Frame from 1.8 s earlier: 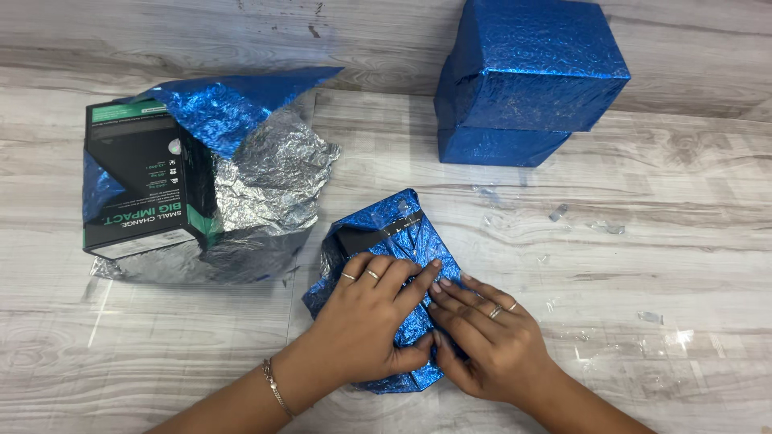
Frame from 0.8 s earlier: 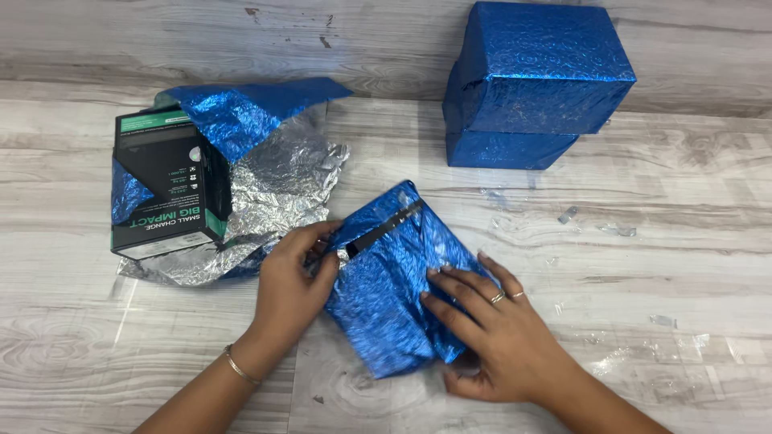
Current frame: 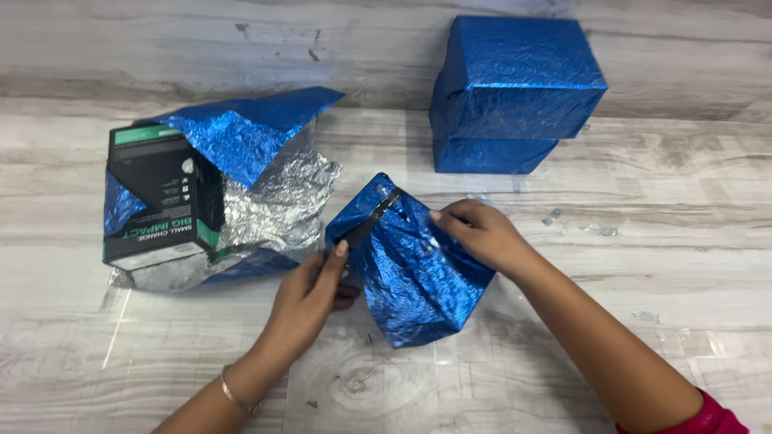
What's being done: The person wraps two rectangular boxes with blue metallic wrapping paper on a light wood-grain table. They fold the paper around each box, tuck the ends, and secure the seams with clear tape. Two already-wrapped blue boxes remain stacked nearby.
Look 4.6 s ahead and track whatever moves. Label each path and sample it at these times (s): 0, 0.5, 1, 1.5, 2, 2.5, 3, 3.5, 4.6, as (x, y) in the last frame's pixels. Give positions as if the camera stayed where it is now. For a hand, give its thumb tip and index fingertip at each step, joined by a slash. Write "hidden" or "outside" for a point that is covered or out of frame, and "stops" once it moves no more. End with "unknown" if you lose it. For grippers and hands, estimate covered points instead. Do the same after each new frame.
slim box wrapped in blue foil: (408, 259) (438, 223) (423, 284) (429, 258) (436, 255) (424, 251) (425, 252) (422, 250) (421, 245)
left hand: (338, 252)/(350, 273) (385, 282)/(335, 189) (358, 303)/(374, 225) (371, 276)/(344, 169) (383, 277)/(352, 251) (471, 333)/(483, 317) (457, 292)/(460, 261) (472, 308)/(480, 291) (468, 326)/(500, 275)
right hand: (433, 220)/(438, 224) (488, 235)/(476, 217) (497, 318)/(493, 254) (493, 309)/(495, 249) (487, 296)/(507, 232) (481, 306)/(496, 238) (518, 280)/(491, 251) (516, 242)/(500, 232) (520, 255)/(576, 176)

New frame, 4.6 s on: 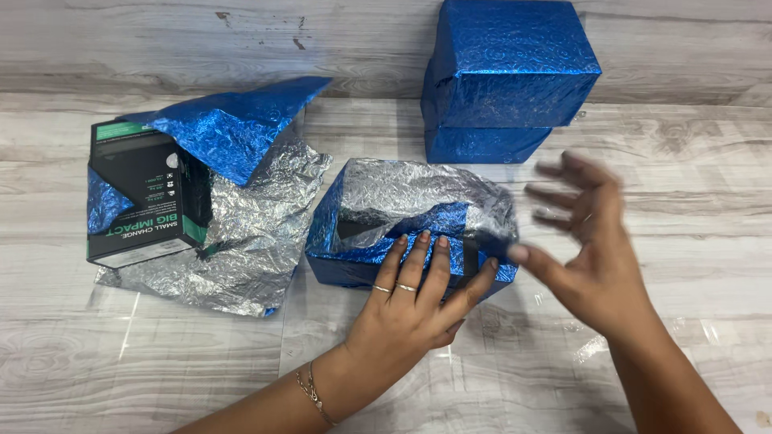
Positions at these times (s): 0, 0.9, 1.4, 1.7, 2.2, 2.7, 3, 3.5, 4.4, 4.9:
left hand: (460, 320)/(491, 267) (471, 328)/(466, 262) (435, 301)/(443, 243) (351, 280)/(304, 175) (321, 197)/(312, 165) (331, 242)/(324, 198) (334, 237)/(307, 215) (349, 221)/(319, 233) (367, 254)/(358, 247) (360, 246)/(331, 179)
right hand: (510, 247)/(567, 162) (483, 271)/(479, 222) (436, 302)/(459, 240) (443, 283)/(456, 237) (439, 286)/(455, 239) (437, 285)/(452, 240) (437, 284)/(452, 240) (438, 284)/(453, 241) (436, 284)/(456, 255) (483, 279)/(468, 260)

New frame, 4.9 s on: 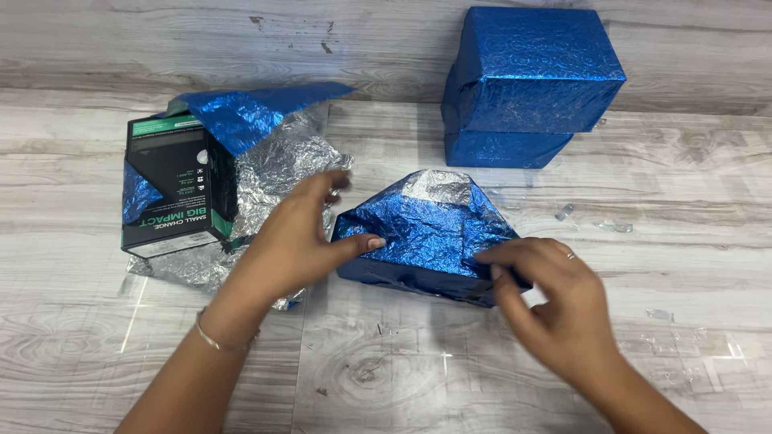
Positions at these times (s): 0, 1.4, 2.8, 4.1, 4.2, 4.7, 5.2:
slim box wrapped in blue foil: (429, 245) (443, 264) (438, 234) (417, 273) stops
piece of clear tape: (608, 225) (608, 225) (608, 225) (608, 225) (608, 225) (592, 226) (578, 236)
left hand: (379, 239)/(354, 174) (384, 274)/(387, 258) (410, 209)/(416, 190) (420, 262)/(426, 242) stops
right hand: (498, 276)/(484, 257) (504, 291)/(502, 269) (506, 238)/(500, 228) (463, 299)/(463, 277) (463, 300)/(468, 288) (589, 218)/(591, 226) (579, 245)/(579, 240)

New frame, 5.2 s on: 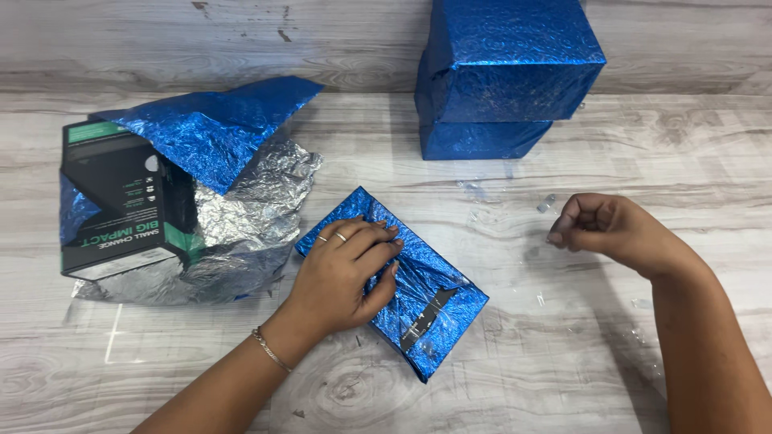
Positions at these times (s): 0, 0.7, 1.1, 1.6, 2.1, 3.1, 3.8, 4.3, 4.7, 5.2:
slim box wrapped in blue foil: (393, 281) (389, 285) (391, 284) (384, 287) (383, 202) (383, 168) (379, 147) stops
black and green printed box: (123, 197) (123, 197) (123, 197) (123, 197) (123, 197) (123, 197) (123, 197) (123, 197) (265, 257) (307, 258)
blue and silver wrapping sheet: (224, 204) (224, 204) (224, 204) (224, 204) (224, 204) (224, 204) (224, 204) (215, 205) (344, 227) (371, 253)
piece of clear tape: (558, 231) (400, 257) (402, 262) (398, 269) hidden hidden hidden hidden hidden hidden
left hand: (390, 269)/(398, 249) (389, 272)/(394, 252) (388, 273)/(395, 251) (385, 278)/(385, 252) (356, 253)/(308, 182) (379, 240)/(337, 188) (352, 246)/(355, 205) (268, 247)/(256, 235) (411, 330)/(403, 291) (292, 229)/(256, 182)
right hand: (561, 240)/(560, 235) (411, 267)/(414, 249) (406, 265)/(426, 243) (407, 271)/(409, 255) (423, 258)/(429, 205) (416, 242)/(425, 225) (400, 258)/(401, 227) (394, 257)/(395, 229) (405, 258)/(407, 232) (440, 254)/(455, 212)

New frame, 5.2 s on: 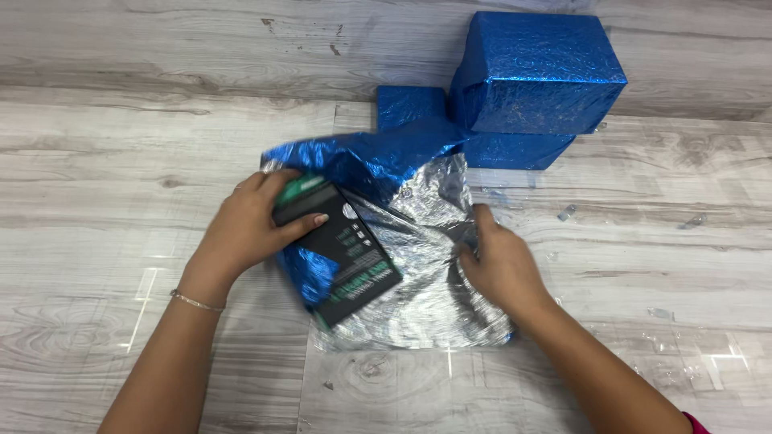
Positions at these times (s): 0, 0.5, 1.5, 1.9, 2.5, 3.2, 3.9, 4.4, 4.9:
black and green printed box: (335, 247) (376, 293) (381, 271) (368, 289) (358, 289) (405, 263) (395, 284) (403, 295) (415, 285)
blue and silver wrapping sheet: (398, 241) (408, 233) (399, 329) (410, 330) (410, 330) (376, 320) (387, 333) (390, 347) (403, 341)
left hand: (324, 219)/(292, 176) (323, 223)/(317, 205) (305, 338)/(292, 246) (321, 305)/(319, 237) (356, 292)/(346, 214) (332, 374)/(286, 245) (361, 377)/(293, 262) (371, 336)/(331, 239) (378, 334)/(353, 286)
right hand: (459, 249)/(474, 211) (416, 368)/(401, 253) (433, 346)/(413, 233) (415, 368)/(397, 254) (398, 355)/(391, 258) (443, 338)/(447, 235) (444, 357)/(427, 256) (437, 332)/(447, 253) (521, 251)/(555, 222)

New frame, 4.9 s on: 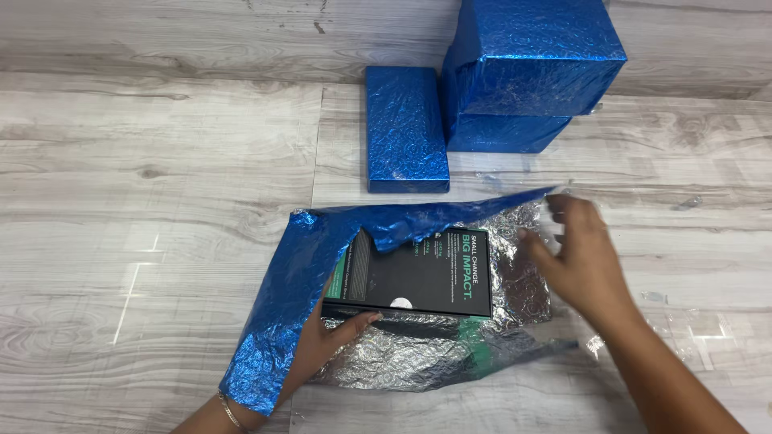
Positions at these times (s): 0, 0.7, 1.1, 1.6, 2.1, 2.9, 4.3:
black and green printed box: (410, 271) (419, 277) (425, 264) (408, 295) (410, 293) (401, 294) (430, 266)
blue and silver wrapping sheet: (398, 328) (400, 331) (396, 323) (406, 344) (419, 341) (444, 330) (410, 285)
left hand: (373, 321)/(347, 273) (371, 326)/(345, 271) (367, 345)/(335, 246) (333, 380)/(342, 225) (393, 397)/(394, 303) (441, 405)/(425, 389) (353, 282)/(360, 258)
right hand: (518, 236)/(552, 207) (455, 336)/(468, 247) (478, 336)/(445, 229) (473, 346)/(417, 260) (463, 349)/(407, 257) (465, 349)/(407, 258) (492, 243)/(492, 240)

